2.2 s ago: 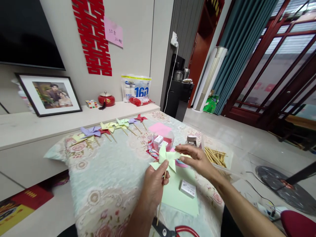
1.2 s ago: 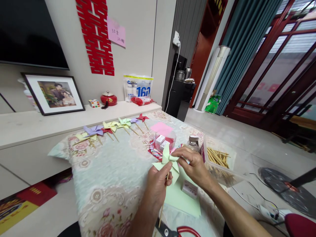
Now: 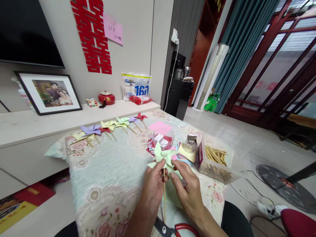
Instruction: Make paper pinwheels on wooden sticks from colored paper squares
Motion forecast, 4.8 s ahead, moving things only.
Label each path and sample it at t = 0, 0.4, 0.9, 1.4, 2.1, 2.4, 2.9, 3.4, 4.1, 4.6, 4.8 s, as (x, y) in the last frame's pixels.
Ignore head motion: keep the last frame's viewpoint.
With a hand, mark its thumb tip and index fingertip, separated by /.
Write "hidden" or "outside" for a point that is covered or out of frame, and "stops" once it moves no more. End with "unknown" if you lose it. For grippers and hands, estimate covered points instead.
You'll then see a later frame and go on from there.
light green paper pinwheel on a wooden stick: (163, 160) (164, 160) (162, 158) (171, 152) (169, 154) (171, 154) (168, 156) (167, 155) (168, 154) (174, 155) (178, 159)
left hand: (168, 159)/(164, 160) (168, 159)/(165, 159) (166, 156)/(164, 156) (171, 162)/(166, 157) (167, 160)/(167, 161) (171, 163)/(169, 163) (169, 163)/(167, 164) (168, 164)/(167, 164) (168, 161)/(167, 163) (164, 160)/(165, 152) (169, 166)/(169, 161)
right hand: (174, 173)/(170, 161) (174, 173)/(172, 161) (161, 197)/(169, 206) (168, 191)/(171, 200) (165, 195)/(170, 205) (165, 194)/(170, 203) (162, 196)/(170, 205) (161, 198)/(169, 207) (162, 194)/(168, 204) (182, 188)/(190, 201) (190, 191)/(199, 207)

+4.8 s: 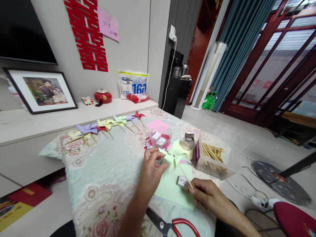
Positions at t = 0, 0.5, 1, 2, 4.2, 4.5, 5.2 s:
light green paper pinwheel on a wooden stick: (175, 157) (174, 160) (178, 149) (142, 132) (133, 116) stops
left hand: (166, 164)/(166, 158) (170, 167)/(169, 166) (164, 157)/(159, 148) (146, 150)/(150, 152) (152, 156)/(151, 156) (163, 164)/(167, 162) (162, 164)/(166, 157)
right hand: (187, 187)/(196, 202) (190, 194)/(199, 206) (188, 182)/(194, 195) (152, 165)/(159, 169) (131, 217)/(125, 221) (176, 186)/(170, 189) (183, 164)/(178, 165)

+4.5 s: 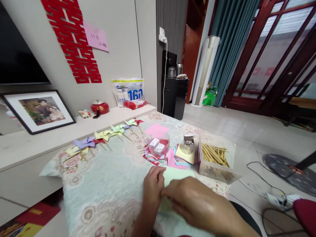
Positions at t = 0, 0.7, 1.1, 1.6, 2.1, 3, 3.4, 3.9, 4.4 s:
left hand: (162, 173)/(166, 170) (161, 172)/(166, 164) (162, 173)/(168, 163) (164, 173)/(171, 163) (168, 173)/(175, 164) (171, 168)/(173, 161) (170, 169)/(173, 162) (171, 169)/(173, 162) (173, 171)/(174, 162)
right hand: (173, 202)/(167, 204) (183, 170)/(179, 171) (180, 169)/(177, 172) (179, 164)/(169, 158) (179, 163)/(172, 161) (182, 163)/(178, 160) (181, 167)/(179, 171) (185, 166)/(178, 160) (186, 164)/(181, 156)

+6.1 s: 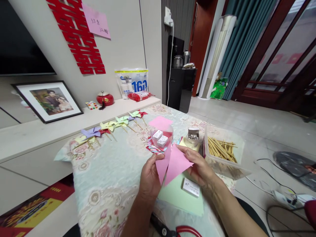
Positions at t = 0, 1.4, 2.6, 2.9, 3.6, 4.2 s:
right hand: (185, 152)/(175, 147) (174, 161)/(174, 143) (174, 159)/(175, 156) (177, 160)/(172, 158) (178, 160)/(167, 158) (173, 157)/(173, 158)

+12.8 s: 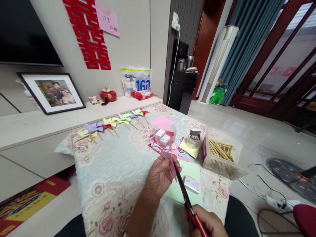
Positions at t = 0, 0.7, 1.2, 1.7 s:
pink paper square: (170, 162) (169, 161) (180, 161) (185, 163)
red-handled scissors: hidden hidden (219, 161) (210, 155)
left hand: (172, 160)/(173, 159) (169, 158)/(170, 157) (182, 161)/(183, 160) (181, 162)/(182, 153)

